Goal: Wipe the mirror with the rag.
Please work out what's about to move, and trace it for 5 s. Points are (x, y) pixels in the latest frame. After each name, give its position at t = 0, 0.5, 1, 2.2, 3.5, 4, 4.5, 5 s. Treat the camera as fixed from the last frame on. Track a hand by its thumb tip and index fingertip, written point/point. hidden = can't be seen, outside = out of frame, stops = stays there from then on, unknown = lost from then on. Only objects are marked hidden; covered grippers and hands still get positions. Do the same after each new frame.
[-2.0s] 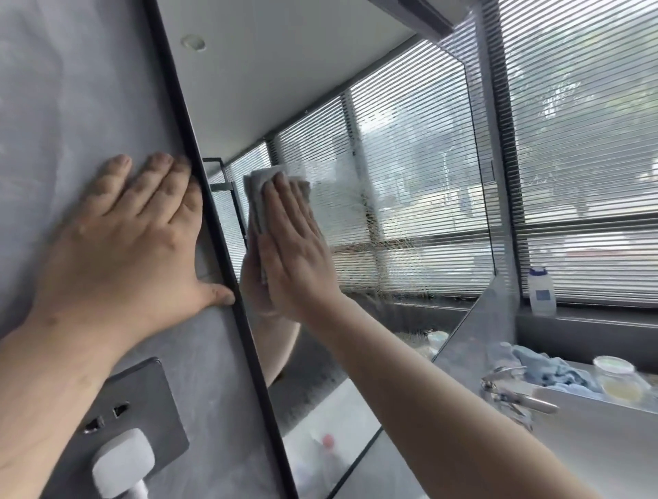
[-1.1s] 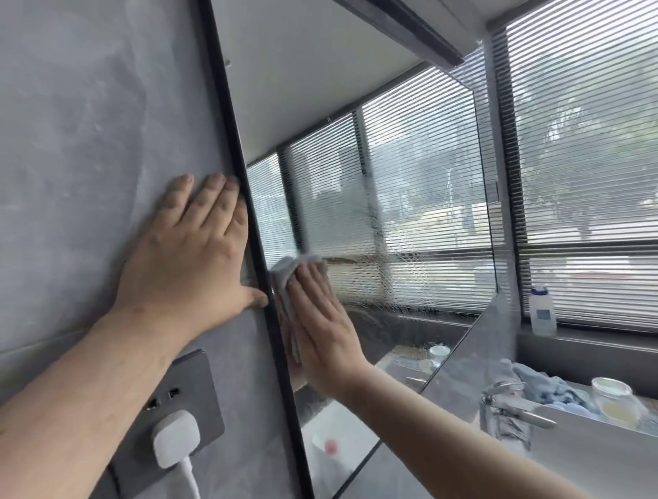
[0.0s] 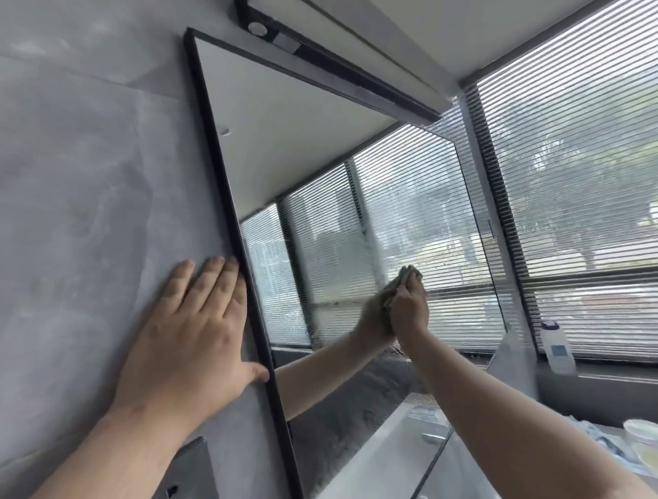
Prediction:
small grey rag: (403, 280) (261, 202) (402, 245) (394, 234) (338, 163) (240, 197) (234, 158) (239, 195)
left hand: (258, 393)/(220, 289) (209, 310)/(189, 232) (254, 278)/(197, 201) (255, 280)/(207, 197) (246, 212)/(213, 106) (243, 212)/(209, 124) stops
right hand: (398, 288)/(400, 277) (265, 225)/(260, 198) (402, 247)/(401, 236) (395, 239)/(397, 229) (340, 158)/(341, 147) (251, 227)/(248, 187) (240, 177)/(243, 149) (244, 224)/(245, 185)

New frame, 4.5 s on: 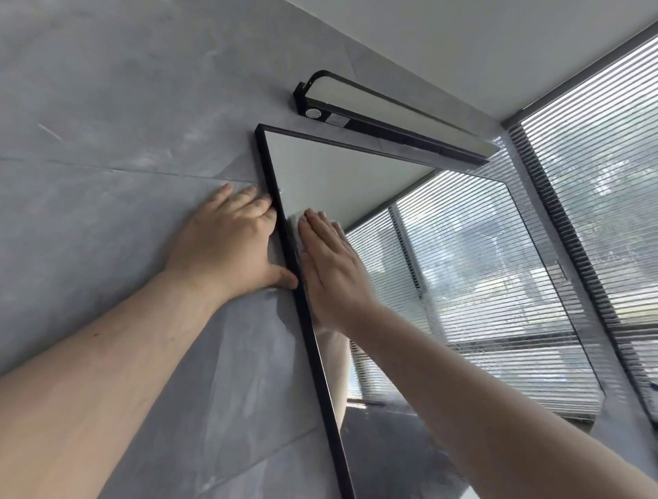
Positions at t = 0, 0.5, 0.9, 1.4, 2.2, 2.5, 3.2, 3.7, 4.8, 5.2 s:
small grey rag: (297, 228) (303, 264) (352, 219) (390, 184) (385, 231) (427, 255) (417, 242) (359, 207) (396, 172) (417, 182)
left hand: (307, 279)/(276, 199) (309, 280)/(278, 202) (307, 278)/(278, 196) (308, 277)/(280, 196) (307, 281)/(278, 203) (309, 280)/(280, 201) (308, 280)/(277, 203) (306, 283)/(272, 205) (298, 257)/(264, 157) (299, 258)/(266, 156)
right hand: (304, 246)/(305, 218) (308, 292)/(308, 253) (275, 149)/(278, 121) (393, 191)/(395, 178) (389, 235)/(388, 216) (424, 252)/(430, 243) (420, 244)/(423, 232) (364, 208)/(368, 192) (402, 176)/(395, 175) (419, 185)/(414, 183)

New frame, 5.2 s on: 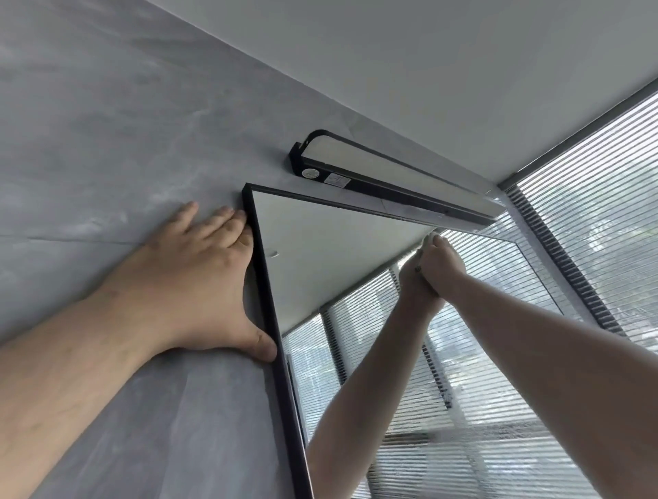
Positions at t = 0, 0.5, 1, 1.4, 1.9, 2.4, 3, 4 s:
small grey rag: (428, 244) (363, 238) (327, 226) (274, 207) (298, 355) (447, 356) (350, 349) (276, 307)
left hand: (289, 353)/(254, 218) (290, 352)/(256, 214) (285, 350)/(253, 271) (288, 344)/(244, 239) (287, 344)/(238, 258) (276, 354)/(227, 276) (270, 360)/(234, 293) (314, 494)/(271, 340)
right hand: (431, 248)/(425, 246) (368, 211)/(385, 203) (341, 223)/(328, 205) (293, 231)/(267, 183) (309, 395)/(301, 369) (449, 372)/(448, 348) (360, 380)/(361, 333) (286, 322)/(281, 281)

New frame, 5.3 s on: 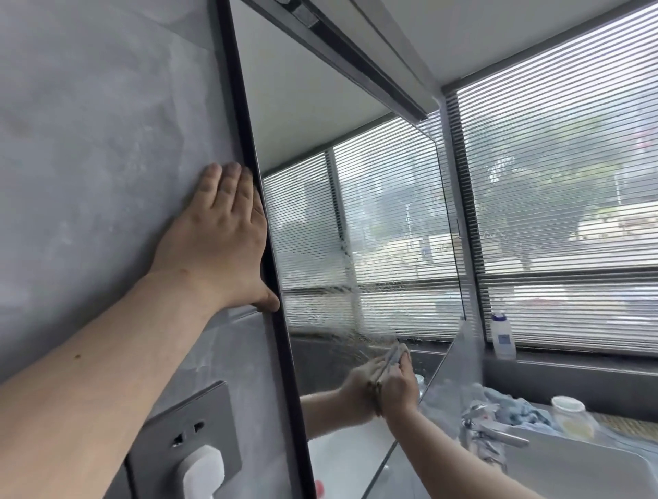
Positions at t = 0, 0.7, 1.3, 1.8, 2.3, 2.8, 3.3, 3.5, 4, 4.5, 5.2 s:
small grey rag: (391, 362) (332, 265) (346, 265) (365, 270) (369, 286) (362, 281) (398, 321) (372, 258) (372, 245) (378, 266) (389, 283)
left hand: (294, 299)/(254, 175) (294, 301)/(254, 178) (295, 304)/(256, 176) (294, 304)/(254, 177) (292, 304)/(255, 179) (294, 306)/(251, 182) (295, 306)/(253, 181) (294, 307)/(251, 183) (291, 305)/(248, 185) (294, 303)/(254, 182) (285, 310)/(236, 197)
right hand: (387, 350)/(382, 349) (337, 274)/(338, 250) (346, 259)/(347, 247) (366, 267)/(366, 252) (370, 281)/(371, 273) (376, 289)/(372, 269) (394, 323)/(397, 306) (369, 254)/(367, 246) (371, 248)/(372, 236) (374, 268)/(374, 258) (396, 282)/(394, 274)

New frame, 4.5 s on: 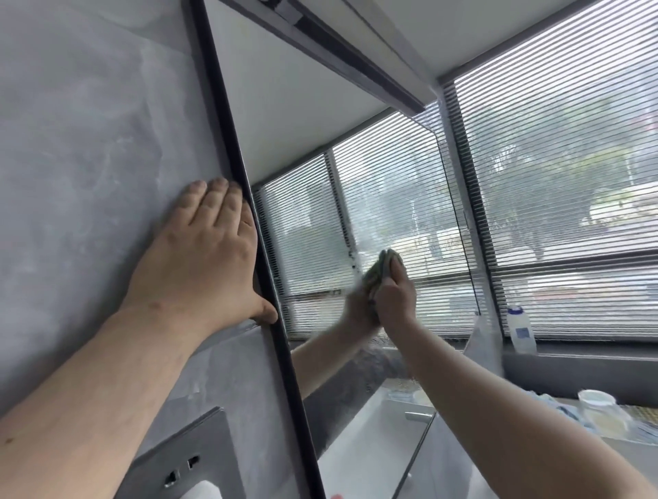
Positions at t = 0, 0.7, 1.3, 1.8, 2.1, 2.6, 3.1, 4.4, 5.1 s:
small grey rag: (383, 268) (397, 284) (382, 252) (404, 267) (428, 347) (419, 343) (434, 387) (405, 399) (321, 413)
left hand: (294, 316)/(243, 189) (284, 324)/(225, 206) (285, 318)/(224, 201) (293, 311)/(228, 200) (289, 321)/(229, 207) (388, 358)/(402, 351) (294, 367)/(246, 266) (271, 374)/(248, 284) (273, 371)/(249, 282)
right hand: (380, 269)/(379, 259) (404, 283)/(401, 275) (386, 255)/(381, 251) (399, 274)/(394, 261) (419, 352)/(417, 338) (420, 335)/(411, 327) (427, 389)/(422, 383) (406, 411)/(407, 379) (342, 442)/(320, 421)

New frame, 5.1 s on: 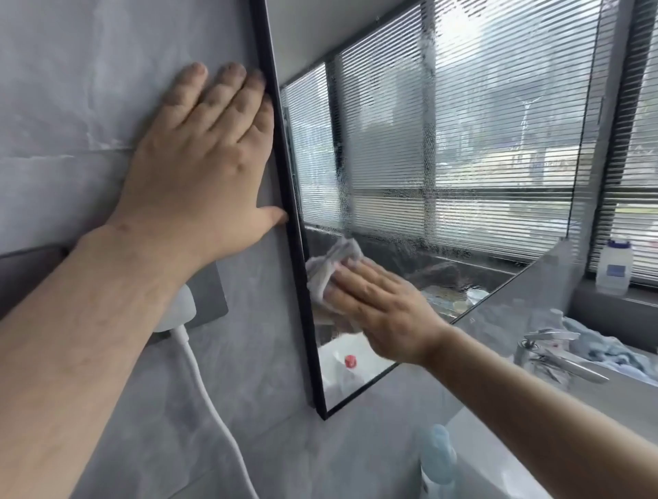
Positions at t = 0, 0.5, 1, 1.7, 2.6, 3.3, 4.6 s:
small grey rag: (329, 270) (317, 250) (321, 223) (349, 317) (370, 328) (376, 259) (399, 138)
left hand: (278, 209)/(252, 88) (279, 208)/(254, 89) (282, 229)/(260, 113) (281, 234)/(255, 118) (280, 235)/(253, 122) (279, 241)/(253, 130) (282, 245)/(253, 137)
right hand: (348, 302)/(325, 275) (345, 278)/(314, 258) (359, 251)/(321, 226) (351, 342)/(343, 318) (376, 354)/(368, 318) (375, 263)/(386, 245) (416, 148)/(407, 115)

